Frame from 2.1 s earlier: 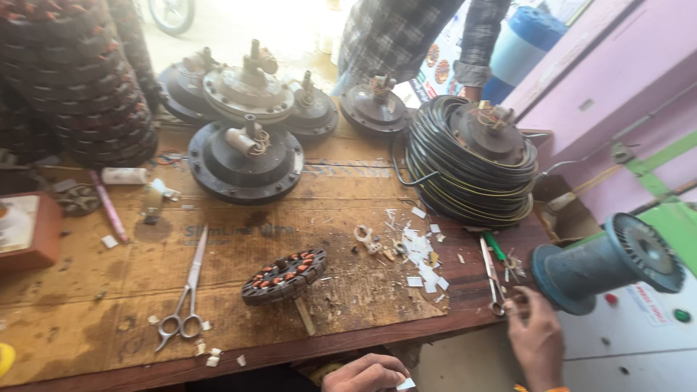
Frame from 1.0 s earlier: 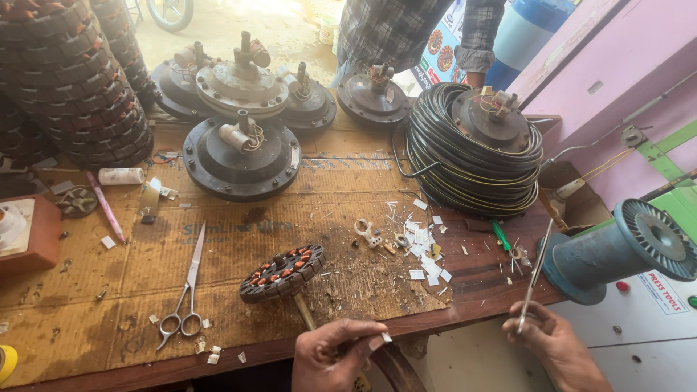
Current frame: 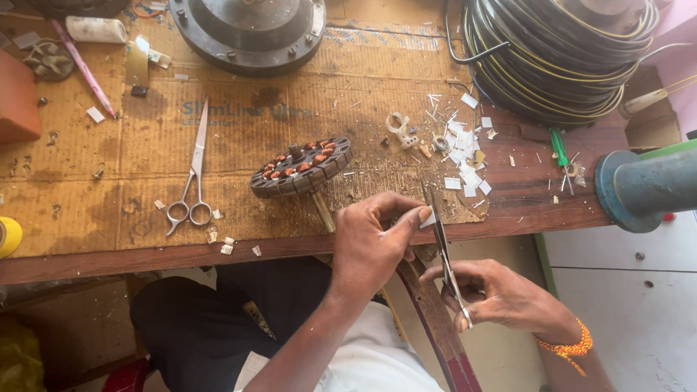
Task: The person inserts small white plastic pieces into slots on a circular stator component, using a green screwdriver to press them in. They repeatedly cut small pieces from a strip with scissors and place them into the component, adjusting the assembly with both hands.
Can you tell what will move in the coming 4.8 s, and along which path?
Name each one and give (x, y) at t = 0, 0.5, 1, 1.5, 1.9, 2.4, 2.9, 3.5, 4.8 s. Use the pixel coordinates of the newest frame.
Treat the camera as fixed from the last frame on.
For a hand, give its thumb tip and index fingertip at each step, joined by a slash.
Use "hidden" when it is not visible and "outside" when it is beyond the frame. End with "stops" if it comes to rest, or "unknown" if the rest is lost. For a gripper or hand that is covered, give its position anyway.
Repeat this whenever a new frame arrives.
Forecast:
small steel scissors: (444, 258) (447, 268) (542, 185) (559, 187) stops
small white plastic piece: (428, 218) (423, 221) (435, 254) (413, 247) (399, 250) (380, 254) hidden hidden hidden
left hand: (423, 210)/(422, 209) (422, 210)/(421, 213) (425, 252)/(430, 245) (405, 248)/(403, 239) (406, 256)/(399, 249) (372, 251)/(367, 249) (363, 241)/(355, 236) (375, 249)/(370, 248) (350, 271)/(339, 272)
right hand: (453, 329)/(421, 284) (461, 328)/(438, 309) (532, 209)/(542, 196) (418, 259)/(420, 244) (412, 258)/(416, 254) (385, 257)/(393, 250) (376, 244)/(374, 237) (386, 246)/(384, 231) (356, 271)/(361, 262)

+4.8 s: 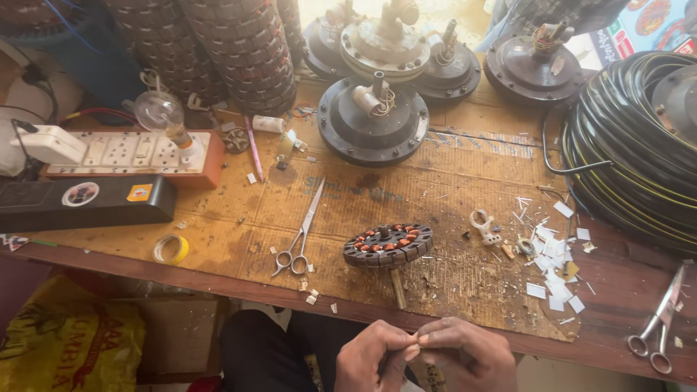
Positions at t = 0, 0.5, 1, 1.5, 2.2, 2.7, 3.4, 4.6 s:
small white plastic piece: hidden hidden hidden (420, 382) (467, 312) (439, 289) (403, 258) (401, 249)
circular stator with copper windings and shaft: (388, 245) (388, 245) (388, 245) (388, 245) (388, 245) (388, 240) (376, 233) (372, 245)
left hand: (415, 344)/(404, 342) (414, 345)/(404, 346) (402, 341)/(396, 335) outside/(411, 372) (406, 279)/(417, 253) (399, 250)/(389, 184) (389, 239)/(393, 216) (386, 258)/(396, 229)
right hand: (421, 348)/(426, 341) (419, 341)/(420, 335) (412, 352)/(413, 337) (426, 375)/(429, 377) (474, 311)/(472, 299) (424, 256)/(422, 256) (413, 255)/(412, 251) (413, 249)/(411, 241)

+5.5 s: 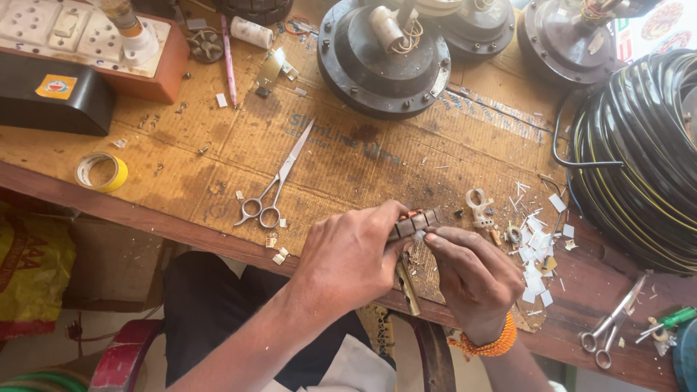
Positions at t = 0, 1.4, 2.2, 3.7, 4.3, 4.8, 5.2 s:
circular stator with copper windings and shaft: (399, 226) (380, 217) (379, 224) (416, 241) (421, 240) (415, 236) (415, 235)
left hand: (403, 243)/(398, 220) (388, 227)/(381, 216) (392, 235)/(383, 219) (423, 258)/(408, 224) (413, 257)/(434, 230) stops
right hand: (435, 241)/(435, 233) (424, 236)/(401, 218) (416, 234)/(402, 225) (423, 249)/(442, 218) (417, 258)/(440, 223) (416, 255)/(441, 216) (420, 253)/(439, 222)

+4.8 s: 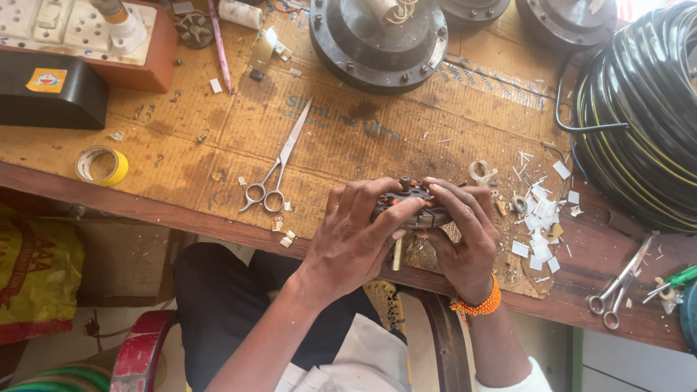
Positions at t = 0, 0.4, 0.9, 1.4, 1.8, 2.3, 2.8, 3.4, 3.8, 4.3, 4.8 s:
left hand: (405, 227)/(422, 199) (403, 228)/(421, 198) (406, 227)/(419, 198) (401, 234)/(420, 203) (407, 227)/(411, 194) (421, 227)/(405, 197) (415, 237)/(416, 195) (424, 226)/(413, 195) (421, 220)/(409, 194) (414, 217)/(410, 187) (413, 219)/(408, 188)
right hand: (410, 227)/(433, 186) (413, 225)/(431, 192) (409, 225)/(433, 197) (417, 227)/(435, 189) (425, 223)/(433, 199) (422, 220)/(432, 199) (422, 232)/(437, 198) (423, 231)/(435, 189) (423, 223)/(437, 195) (431, 211)/(441, 195) (426, 207)/(437, 198)

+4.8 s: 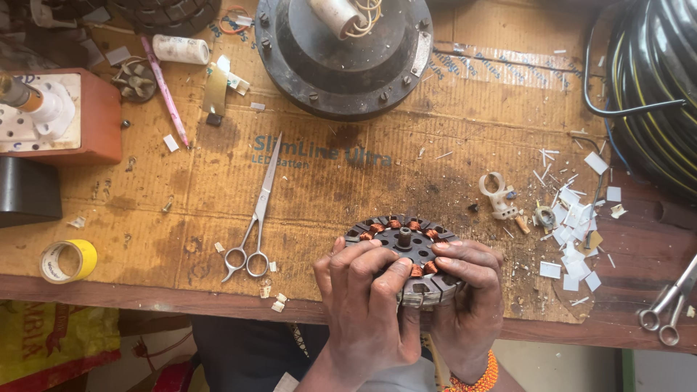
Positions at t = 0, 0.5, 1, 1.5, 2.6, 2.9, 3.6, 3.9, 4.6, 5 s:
circular stator with copper windings and shaft: (403, 261) (421, 258) (419, 253) (411, 262) (395, 275) (397, 269) (390, 275) (394, 278) (391, 281) (368, 279)
green screwdriver: outside outside outside outside (617, 391) (516, 341) (466, 367) (446, 367) outside (696, 271)
left hand: (415, 294)/(402, 262) (407, 291)/(414, 266) (383, 281)/(405, 258) (392, 296)/(405, 251) (409, 296)/(398, 279) (420, 304)/(403, 277) (423, 299)/(405, 271) (418, 306)/(410, 281) (413, 303)/(403, 281) (392, 281)/(397, 260)
right hand: (431, 268)/(442, 261) (462, 299)/(464, 297) (460, 304)/(446, 284) outside (615, 371)/(648, 340) (524, 308)/(578, 290) (482, 323)/(504, 303) (487, 310)/(492, 284) (579, 299)/(594, 269) (694, 228)/outside

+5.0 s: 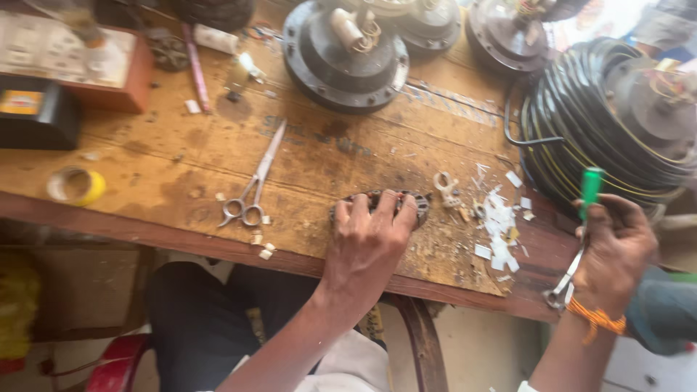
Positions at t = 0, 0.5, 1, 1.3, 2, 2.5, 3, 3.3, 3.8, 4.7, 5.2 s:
circular stator with copper windings and shaft: (379, 211) (382, 193) (385, 212) (383, 208) (378, 204) (382, 208) (375, 197) (378, 194) (380, 194) (378, 202) (382, 199)
green screwdriver: (589, 198) (543, 263) (412, 283) (387, 303) (443, 299) (385, 353) (486, 182) (456, 180) stops
left hand: (397, 215)/(404, 194) (398, 200)/(408, 175) (377, 212)/(414, 184) (376, 212)/(405, 189) (378, 220)/(399, 188) (379, 215)/(398, 192) (385, 214)/(394, 182) (376, 214)/(391, 155) (357, 213)/(380, 178) (369, 221)/(381, 186) (366, 224)/(379, 188)
right hand: (590, 204)/(600, 199) (512, 242)/(538, 213) (441, 236)/(466, 225) (427, 243)/(449, 245) (458, 231)/(479, 216) (420, 243)/(440, 242) (459, 170)/(467, 153) (448, 182)/(446, 156) (402, 214)/(389, 169) (401, 220)/(385, 179) (407, 218)/(397, 188)

